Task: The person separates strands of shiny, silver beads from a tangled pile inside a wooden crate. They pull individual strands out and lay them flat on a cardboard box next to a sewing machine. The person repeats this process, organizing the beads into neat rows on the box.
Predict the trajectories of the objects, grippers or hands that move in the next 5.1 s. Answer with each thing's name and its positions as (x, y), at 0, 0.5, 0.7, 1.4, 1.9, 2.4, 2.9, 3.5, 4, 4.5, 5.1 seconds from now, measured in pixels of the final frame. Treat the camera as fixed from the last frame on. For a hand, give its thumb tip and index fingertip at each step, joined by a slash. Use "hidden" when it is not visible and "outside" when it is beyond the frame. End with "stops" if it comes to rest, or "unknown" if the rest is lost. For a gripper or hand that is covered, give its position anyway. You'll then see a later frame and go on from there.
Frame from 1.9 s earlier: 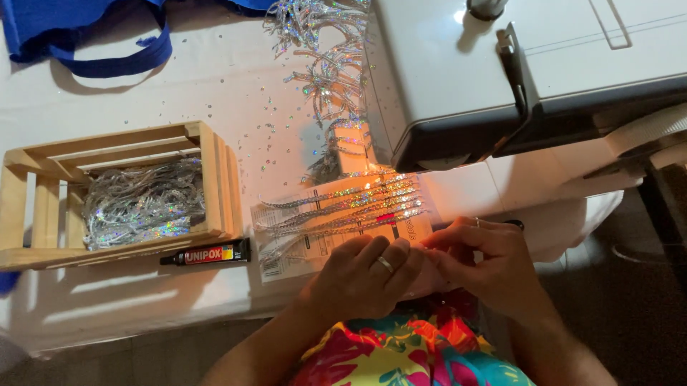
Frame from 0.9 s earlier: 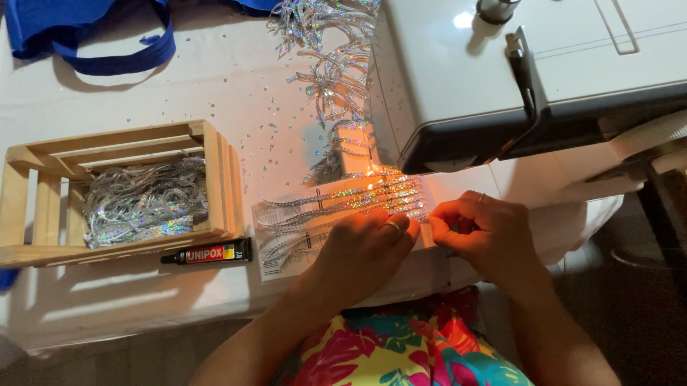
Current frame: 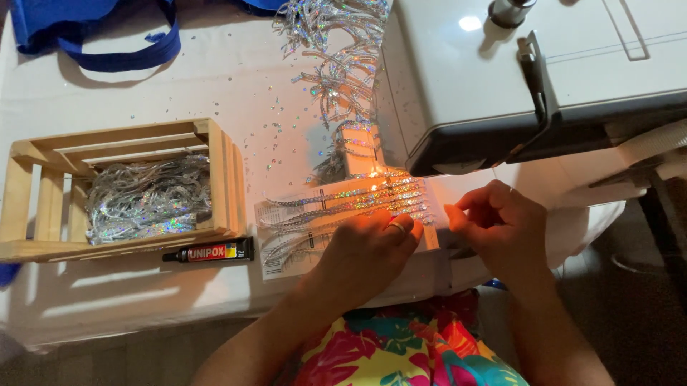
silver sequin strand: (423, 220) (422, 220) (420, 220) (370, 228) (348, 237) stops
silver sequin strand: hidden hidden hidden hidden hidden hidden hidden (192, 164) (199, 165) (74, 142) (28, 221)
left hand: (398, 234)/(395, 249) (399, 237)/(396, 249) (398, 236)/(395, 249) (326, 238)/(330, 228) (261, 250)/(260, 246) (112, 216)/(121, 200) (179, 177)/(188, 172) (192, 172)/(194, 162) (194, 166)/(198, 163) (67, 154)/(66, 151) outside/(5, 231)
right hand: (454, 223)/(462, 212) (439, 229)/(448, 222) (439, 230)/(447, 224) (435, 225)/(449, 226) (439, 222)/(448, 218) (439, 220)/(448, 219) (440, 220)/(451, 221) (438, 224)/(449, 225) (440, 224)/(449, 222) stops

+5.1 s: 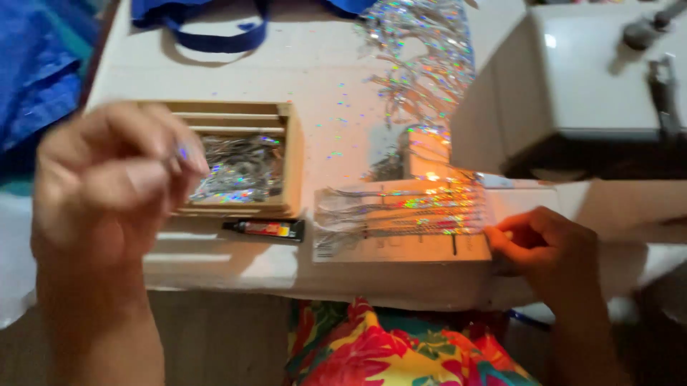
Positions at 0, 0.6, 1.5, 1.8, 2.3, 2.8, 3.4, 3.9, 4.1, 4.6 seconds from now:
silver sequin strand: (182, 158) (440, 270) (438, 271) (448, 270) (482, 239) (481, 239) (480, 238) (477, 237) (477, 237) (430, 244)
left hand: (160, 178)/(165, 162) (458, 275)/(461, 277) (453, 274)/(461, 277) (455, 273)/(461, 275) (452, 250)/(473, 246) (442, 252)/(475, 241) (436, 252)/(460, 255) (438, 251)/(465, 251) (438, 251)/(463, 253) (392, 239)/(402, 221)
right hand: (492, 234)/(504, 233) (493, 278)/(496, 261) (482, 285)/(482, 269) (481, 279)/(486, 279) (498, 252)/(498, 249) (496, 248)/(500, 247) (497, 246)/(504, 247) (488, 239)/(501, 246) stops

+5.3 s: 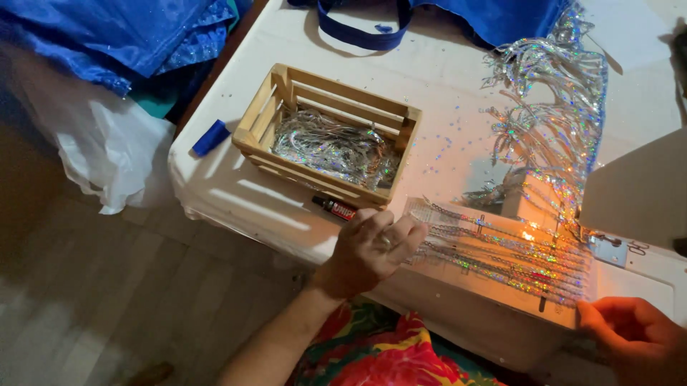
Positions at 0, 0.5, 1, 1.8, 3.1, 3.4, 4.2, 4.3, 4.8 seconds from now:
silver sequin strand: hidden hidden hidden (360, 147) (398, 156) (494, 286) (515, 360) (503, 355) (526, 359)
left hand: (409, 229)/(422, 224) (314, 122)/(330, 130) (357, 152)/(362, 149) (358, 147)/(356, 144) (405, 139)/(402, 145) (479, 257)/(475, 265) (508, 371)/(537, 330) (515, 375)/(528, 355) (525, 353)/(518, 361)
right hand: (581, 305)/(588, 312) (579, 305)/(586, 312) (581, 306)/(587, 314) (581, 308)/(587, 315) (597, 311)/(600, 316) (578, 362)/(612, 332) (526, 368)/(521, 363) (524, 367)/(519, 364) (531, 378)/(530, 371)

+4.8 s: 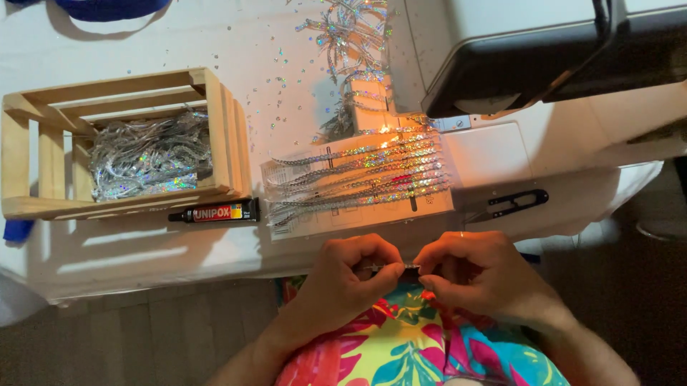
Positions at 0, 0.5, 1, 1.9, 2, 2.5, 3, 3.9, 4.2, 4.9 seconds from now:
silver sequin strand: (409, 268) (408, 268) (404, 266) (429, 242) (440, 219) (442, 195) (445, 193) (431, 194) (383, 209) (360, 210)
left hand: (400, 268)/(397, 277) (400, 269)/(397, 278) (411, 274)/(408, 274) (414, 253)/(417, 234) (410, 235)/(419, 221) (404, 209)/(424, 208) (400, 208)/(421, 210) (404, 206)/(411, 201) (334, 209)/(336, 195) (177, 213)/(174, 203)
right hand: (424, 280)/(421, 274) (420, 272)/(420, 272) (425, 272)/(429, 275) (452, 243)/(453, 243) (463, 224)/(466, 225) (454, 201)/(456, 199) (456, 199)/(466, 197) (449, 195)/(458, 196) (448, 194)/(462, 200) (455, 195)/(463, 196)

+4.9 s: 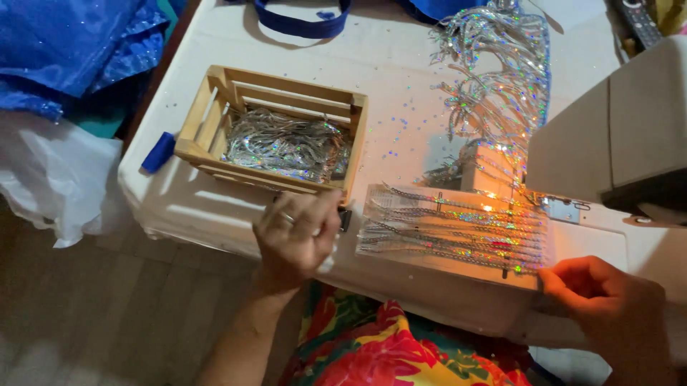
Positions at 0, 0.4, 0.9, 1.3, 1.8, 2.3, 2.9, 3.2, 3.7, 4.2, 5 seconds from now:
silver sequin strand: hidden hidden hidden (332, 146) (307, 123) (297, 81) (462, 326) (474, 325) (491, 331) (492, 318) (530, 285)
left hand: (331, 200)/(337, 191) (309, 136)/(323, 136) (316, 154)/(325, 149) (320, 151)/(322, 145) (297, 115)/(302, 104) (293, 76)/(288, 64) (486, 342)/(493, 328) (496, 329)/(495, 318) (506, 318)/(498, 323) (509, 308)/(504, 313) (506, 276)/(533, 287)
right hand: (546, 277)/(553, 281) (549, 277)/(555, 279) (588, 272)/(594, 280) (589, 277)/(595, 284) (588, 284)/(597, 289) (590, 300)/(596, 305) (489, 351)/(487, 316) (504, 331)/(511, 327) (520, 338)/(540, 323) (524, 315)/(537, 319) (543, 284)/(560, 290)

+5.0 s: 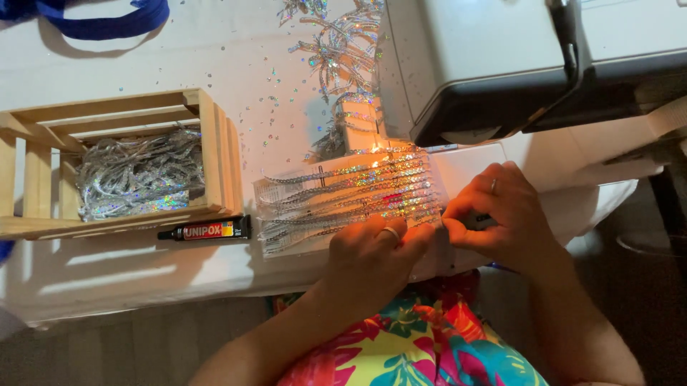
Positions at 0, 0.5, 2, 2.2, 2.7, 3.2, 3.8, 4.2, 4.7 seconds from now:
silver sequin strand: (438, 223) (436, 223) (384, 229) (359, 232) (365, 231) stops
silver sequin strand: hidden hidden hidden hidden hidden hidden (167, 138) (43, 128) (353, 292)
left hand: (397, 233)/(422, 235) (398, 228)/(415, 236) (342, 226)/(342, 213) (293, 217)/(290, 205) (204, 226)/(209, 216) (169, 148)/(174, 147) (163, 142)/(166, 147) (36, 109)/(36, 103) (338, 299)/(327, 307)
right hand: (439, 224)/(454, 223) (441, 219)/(454, 219) (432, 215)/(454, 219) (432, 215)/(453, 222) (442, 211)/(454, 215) (486, 195)/(491, 207) (491, 193)/(497, 200) (482, 197)/(486, 209) (448, 284)/(446, 264)

